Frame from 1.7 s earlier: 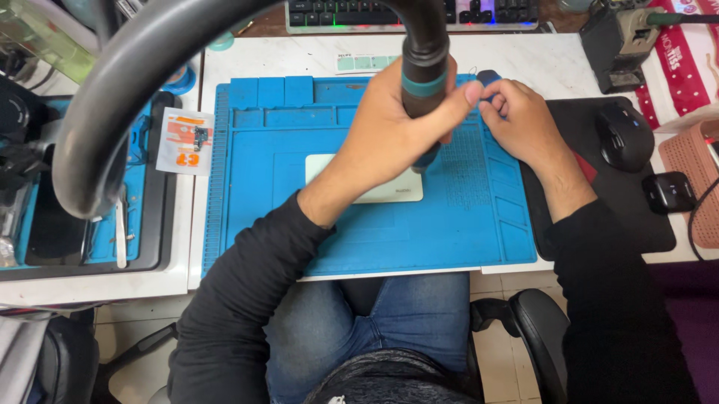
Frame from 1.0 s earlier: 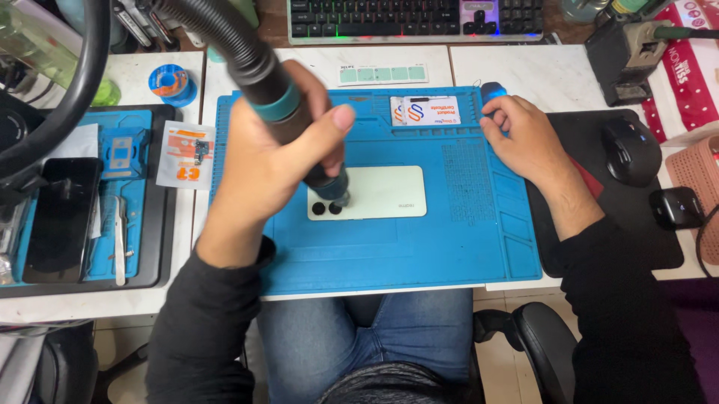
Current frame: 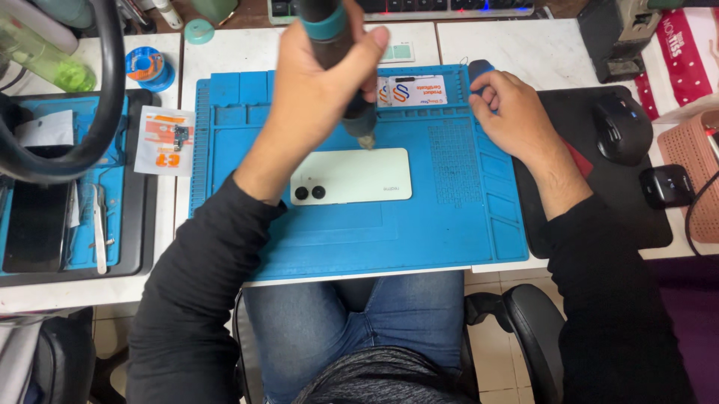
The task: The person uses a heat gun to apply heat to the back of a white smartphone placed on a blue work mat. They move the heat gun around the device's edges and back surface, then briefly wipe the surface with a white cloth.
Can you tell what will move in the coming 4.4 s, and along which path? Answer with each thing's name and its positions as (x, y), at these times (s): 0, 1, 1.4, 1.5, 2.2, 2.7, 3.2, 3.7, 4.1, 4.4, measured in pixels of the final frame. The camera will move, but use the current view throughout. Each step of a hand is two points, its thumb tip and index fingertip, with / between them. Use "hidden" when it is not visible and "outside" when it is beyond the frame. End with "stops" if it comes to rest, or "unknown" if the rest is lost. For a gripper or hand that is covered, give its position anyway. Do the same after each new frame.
black heat gun with teal ring and hose: (334, 52) (405, 159) (260, 167) (230, 160) (275, 84) (376, 71) (431, 92) (304, 139) (233, 72) (280, 48)
thin silvery pry card: (481, 72) (496, 65) (501, 65) stops
left hand: (383, 36)/(363, 43) (459, 169)/(424, 168) (318, 163)/(290, 164) (286, 148)/(256, 153) (324, 72)/(299, 69) (430, 67)/(401, 68) (483, 89)/(453, 89) (357, 128)/(329, 130) (281, 49)/(261, 61) (327, 26)/(308, 42)
right hand: (472, 100)/(475, 91) (492, 55)/(506, 50) (501, 59)/(507, 52) (502, 59)/(507, 51) (501, 57)/(507, 46) stops

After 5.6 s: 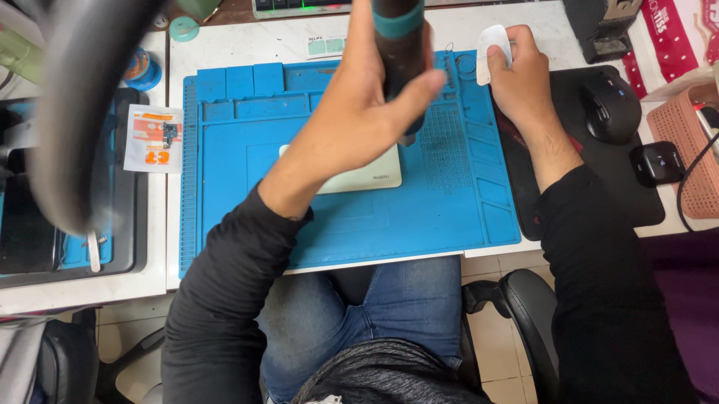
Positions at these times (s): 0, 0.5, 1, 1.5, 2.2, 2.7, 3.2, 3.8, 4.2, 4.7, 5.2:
black heat gun with teal ring and hose: (401, 50) (370, 29) (424, 50) (426, 57) (415, 83) (275, 118) (219, 105) (282, 44) (375, 33) (404, 59) (359, 40)
left hand: (442, 72)/(409, 15) (405, 28)/(389, 8) (455, 68)/(441, 26) (459, 75)/(448, 28) (443, 112)/(429, 58) (312, 121)/(292, 97) (270, 106)/(249, 98) (323, 29)/(321, 32) (414, 36)/(404, 35) (438, 74)/(427, 57) (382, 67)/(375, 45)

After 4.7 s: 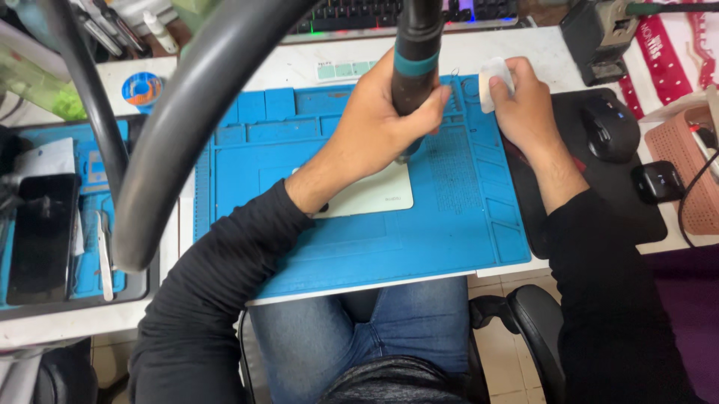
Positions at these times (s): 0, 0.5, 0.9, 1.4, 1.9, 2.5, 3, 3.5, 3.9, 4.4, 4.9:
black heat gun with teal ring and hose: (412, 85) (370, 68) (201, 79) (289, 54) (418, 72) (441, 119) (377, 149) (241, 167) (246, 127) (256, 133) (403, 138)
thin silvery pry card: (494, 83) (493, 83) (488, 81) (490, 80) (491, 84) (504, 90) (500, 81) (504, 82) (511, 90) (511, 111) (507, 110)
left hand: (445, 100)/(434, 83) (392, 94)/(385, 73) (250, 74)/(234, 74) (338, 51)/(322, 57) (462, 80)/(436, 81) (483, 138)/(477, 114) (418, 164)/(410, 138) (303, 163)/(277, 172) (296, 121)/(287, 140) (305, 120)/(307, 135) (435, 138)/(436, 136)
right hand: (492, 76)/(502, 63) (490, 74)/(497, 63) (486, 75)/(494, 65) (486, 76)/(494, 63) (489, 81)/(496, 69) (496, 82)/(499, 61) (501, 81)/(506, 71) (505, 81)/(511, 72) (516, 96)/(518, 84) (513, 115)/(514, 101) (514, 120)/(513, 141)

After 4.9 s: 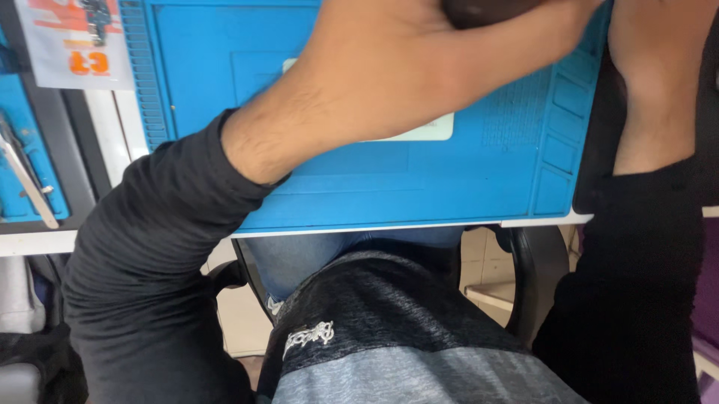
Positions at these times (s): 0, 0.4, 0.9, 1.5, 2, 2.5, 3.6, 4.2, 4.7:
black heat gun with teal ring and hose: (489, 11) (532, 19) outside outside outside outside outside outside (329, 25)
left hand: (550, 22)/(554, 18) (576, 52)/(600, 13) outside outside outside outside outside outside/(529, 3) (421, 26)/(380, 20)
right hand: outside/(611, 7) outside/(615, 6) outside outside outside outside outside outside outside

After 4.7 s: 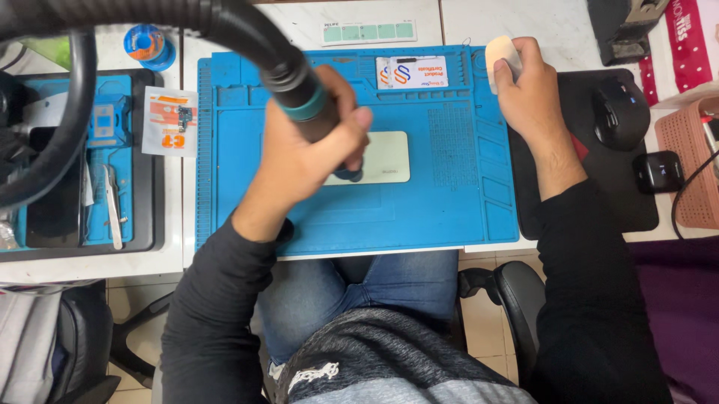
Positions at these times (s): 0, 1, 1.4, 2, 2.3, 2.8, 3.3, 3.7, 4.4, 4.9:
black heat gun with teal ring and hose: (316, 121) (176, 76) (278, 55) (384, 99) (306, 82) (294, 59) (378, 91) (379, 81) (387, 94) (292, 35)
left hand: (365, 120)/(343, 118) (228, 62)/(209, 75) (327, 51)/(310, 55) (427, 97)/(405, 99) (359, 71)/(337, 78) (347, 46)/(323, 48) (410, 108)/(400, 84) (402, 102)/(403, 72) (408, 115)/(410, 72) (330, 17)/(326, 47)

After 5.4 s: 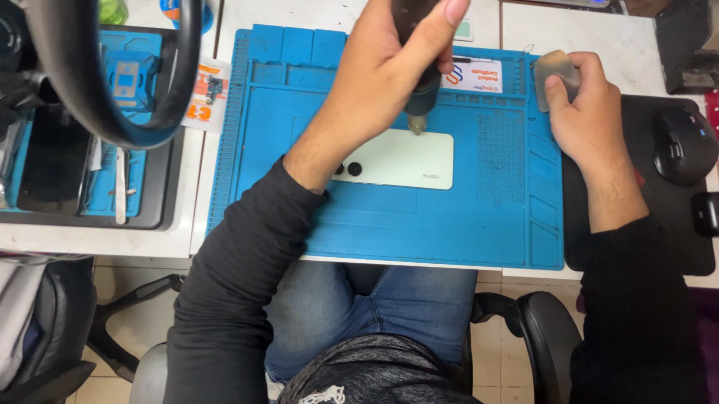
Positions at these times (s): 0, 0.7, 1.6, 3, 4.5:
black heat gun with teal ring and hose: (416, 22) (361, 12) (446, 20) (273, 97) hidden
left hand: (452, 14)/(449, 19) outside/(401, 27) (496, 4)/(479, 35) (327, 91)/(313, 97) unknown

